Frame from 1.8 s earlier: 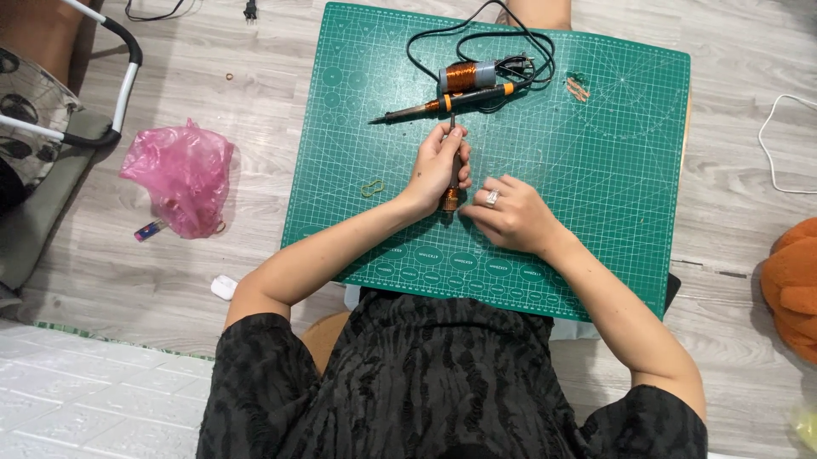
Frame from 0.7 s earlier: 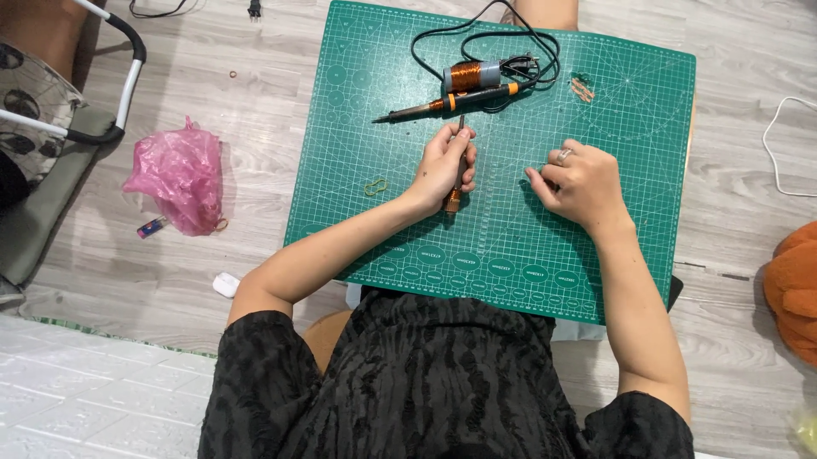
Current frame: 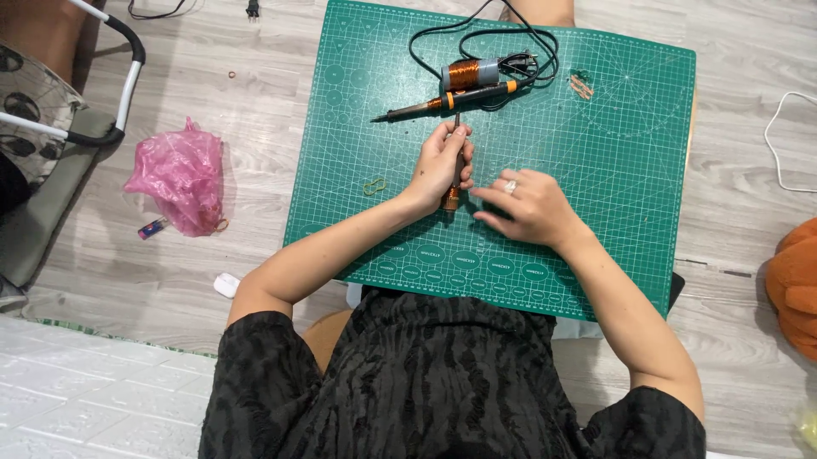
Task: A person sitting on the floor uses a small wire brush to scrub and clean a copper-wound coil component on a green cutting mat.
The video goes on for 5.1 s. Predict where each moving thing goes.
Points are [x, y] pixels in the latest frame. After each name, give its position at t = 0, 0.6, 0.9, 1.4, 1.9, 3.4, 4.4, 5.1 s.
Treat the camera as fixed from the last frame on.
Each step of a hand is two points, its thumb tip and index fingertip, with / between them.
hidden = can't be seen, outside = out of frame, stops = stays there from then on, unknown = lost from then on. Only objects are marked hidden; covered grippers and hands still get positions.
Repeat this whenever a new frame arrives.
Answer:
right hand: [473, 207]/[475, 191] [492, 187]/[474, 184] [489, 193]/[477, 196] [497, 210]/[474, 217] [550, 168]/[527, 166] [469, 207]/[477, 196] [520, 191]/[508, 189] [569, 146]/[583, 141]

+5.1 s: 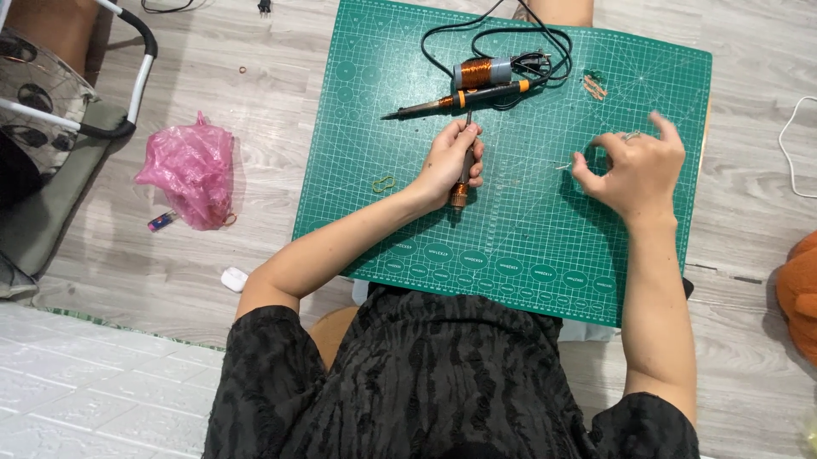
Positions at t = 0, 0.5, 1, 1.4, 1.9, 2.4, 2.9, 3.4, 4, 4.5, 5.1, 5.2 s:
dark-handled tool with copper-wound coil: [463, 170] [467, 169] [465, 169] [463, 168] [462, 169] [461, 166] [460, 166] [463, 167] [468, 168] [481, 174] stops
left hand: [474, 127]/[483, 133] [480, 128]/[486, 138] [478, 131]/[488, 136] [477, 133]/[485, 128] [469, 130]/[478, 127] [466, 128]/[473, 124] [465, 128]/[472, 125] [477, 133]/[485, 131] [486, 139]/[494, 138] [500, 167]/[507, 171] [502, 173]/[502, 162] [504, 173]/[501, 162]
right hand: [581, 147]/[596, 143] [604, 129]/[604, 137] [610, 130]/[610, 131] [600, 135]/[604, 138] [488, 191]/[489, 189] [476, 205]/[479, 209] [552, 170]/[544, 174] [616, 134]/[620, 150] [650, 132]/[650, 150] [501, 182]/[508, 182] [521, 177]/[506, 177] [520, 176]/[505, 176]

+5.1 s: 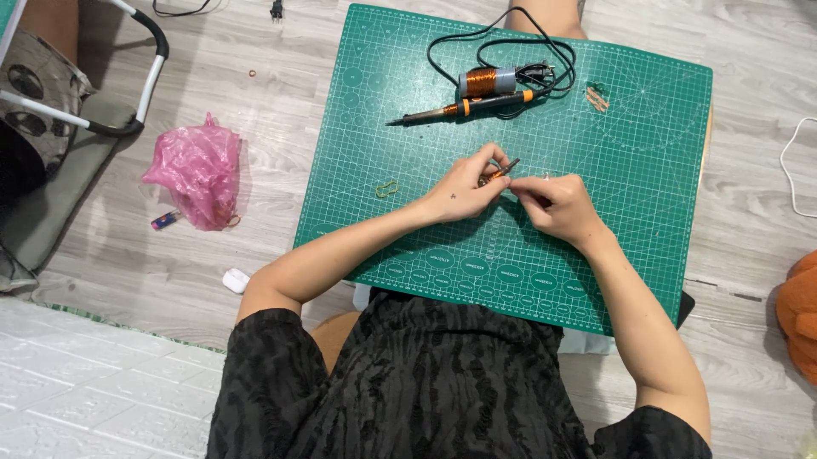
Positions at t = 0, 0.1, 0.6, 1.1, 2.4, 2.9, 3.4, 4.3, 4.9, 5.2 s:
dark-handled tool with copper-wound coil: [484, 181] [483, 181] [491, 194] [498, 205] [501, 205] [501, 185] [509, 192] [507, 195] [508, 200] [509, 209]
left hand: [505, 181]/[506, 170] [507, 181]/[504, 171] [497, 205]/[519, 179] [506, 227]/[506, 183] [516, 223]/[519, 197] [513, 187]/[515, 173] [526, 201]/[524, 173] [520, 203]/[523, 182] [520, 209]/[531, 181] [520, 217]/[521, 201]
right hand: [524, 186]/[509, 185] [523, 184]/[508, 184] [528, 188]/[519, 191] [520, 187]/[517, 182] [532, 182]/[543, 186] [536, 183]/[527, 188] [542, 189]/[530, 179] [533, 188]/[533, 178] [532, 181]/[536, 176] [526, 187]/[529, 183]

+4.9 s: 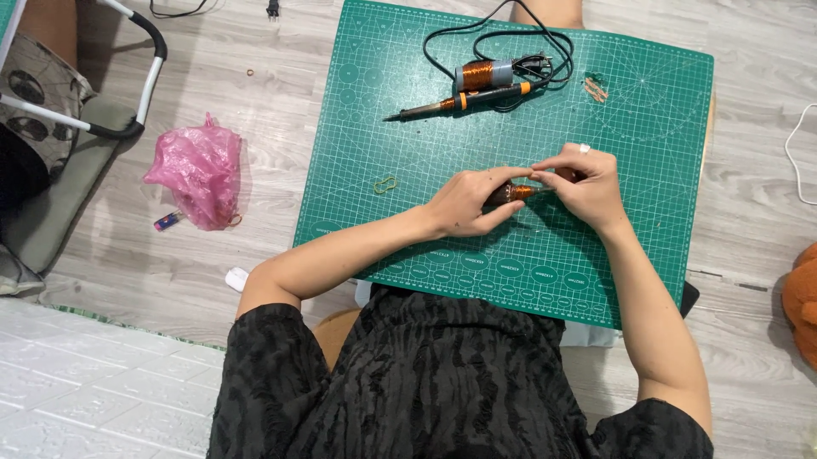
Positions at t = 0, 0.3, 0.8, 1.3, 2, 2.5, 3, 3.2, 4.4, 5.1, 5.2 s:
dark-handled tool with copper-wound coil: [507, 194] [508, 203] [511, 220] [509, 212] [505, 181] [492, 160] [505, 193] [508, 205] [508, 198] [498, 169] [505, 183]
left hand: [519, 203]/[529, 174] [519, 210]/[520, 195] [521, 230]/[520, 214] [522, 221]/[522, 192] [521, 187]/[511, 181] [503, 154]/[499, 154] [523, 199]/[525, 162] [522, 213]/[530, 169] [527, 209]/[518, 193] [513, 169]/[511, 160] [520, 185]/[519, 176]
right hand: [531, 174]/[534, 169] [525, 181]/[528, 176] [527, 180]/[536, 179] [536, 182]/[537, 185] [545, 169]/[533, 171] [543, 171]/[517, 171] [533, 176]/[526, 168] [530, 178]/[532, 173] [536, 168]/[543, 173] [539, 173]/[524, 174] [540, 176]/[523, 172]

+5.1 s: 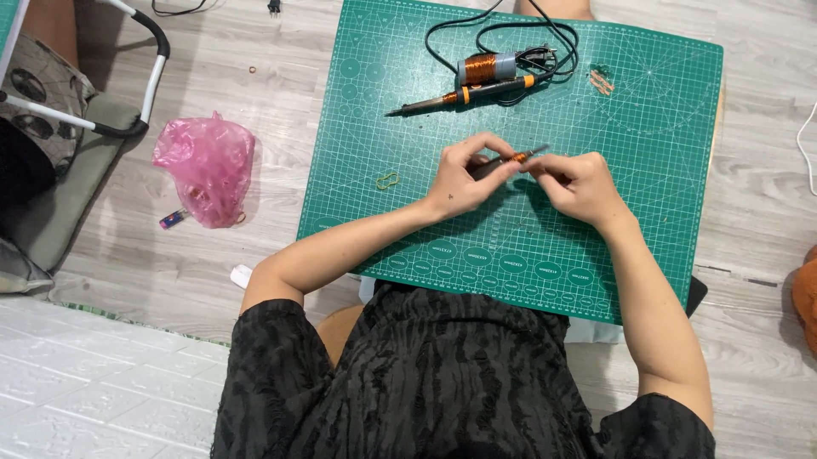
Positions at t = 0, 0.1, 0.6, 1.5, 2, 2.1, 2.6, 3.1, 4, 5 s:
dark-handled tool with copper-wound coil: [500, 164] [507, 178] [509, 193] [509, 197] [509, 202] [510, 197] [502, 171] [509, 189] [507, 200] [494, 161]
left hand: [515, 164]/[513, 155] [522, 181]/[521, 171] [526, 199]/[523, 190] [524, 207]/[525, 162] [529, 214]/[527, 193] [528, 210]/[527, 191] [518, 174]/[513, 166] [525, 195]/[523, 185] [527, 208]/[530, 180] [512, 160]/[509, 154]
right hand: [543, 168]/[527, 169] [544, 171]/[525, 167] [536, 176]/[537, 178] [532, 164]/[557, 180] [534, 177]/[580, 187] [534, 176]/[582, 187] [540, 166]/[535, 170] [533, 179]/[527, 178] [535, 175]/[551, 180] [535, 169]/[522, 170]

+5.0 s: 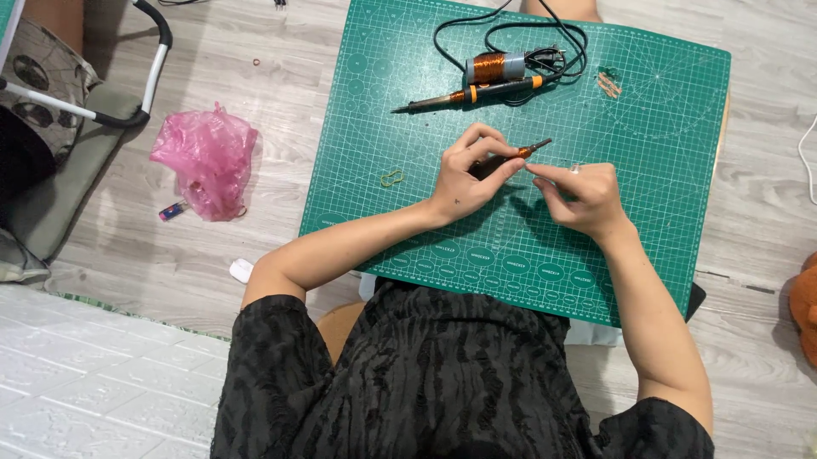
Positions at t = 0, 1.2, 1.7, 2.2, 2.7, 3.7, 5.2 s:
dark-handled tool with copper-wound coil: [503, 161] [515, 204] [515, 199] [514, 199] [514, 202] [509, 169] [513, 185]
left hand: [521, 161]/[518, 154] [529, 211]/[532, 201] [526, 207]/[543, 164] [528, 207]/[539, 175] [526, 210]/[542, 172] [523, 168]/[523, 166] [527, 186]/[544, 161]
right hand: [543, 171]/[530, 170] [537, 179]/[539, 177] [537, 172]/[557, 177] [540, 171]/[555, 175] [542, 168]/[556, 177] [548, 176]/[551, 187] [542, 181]/[531, 178]

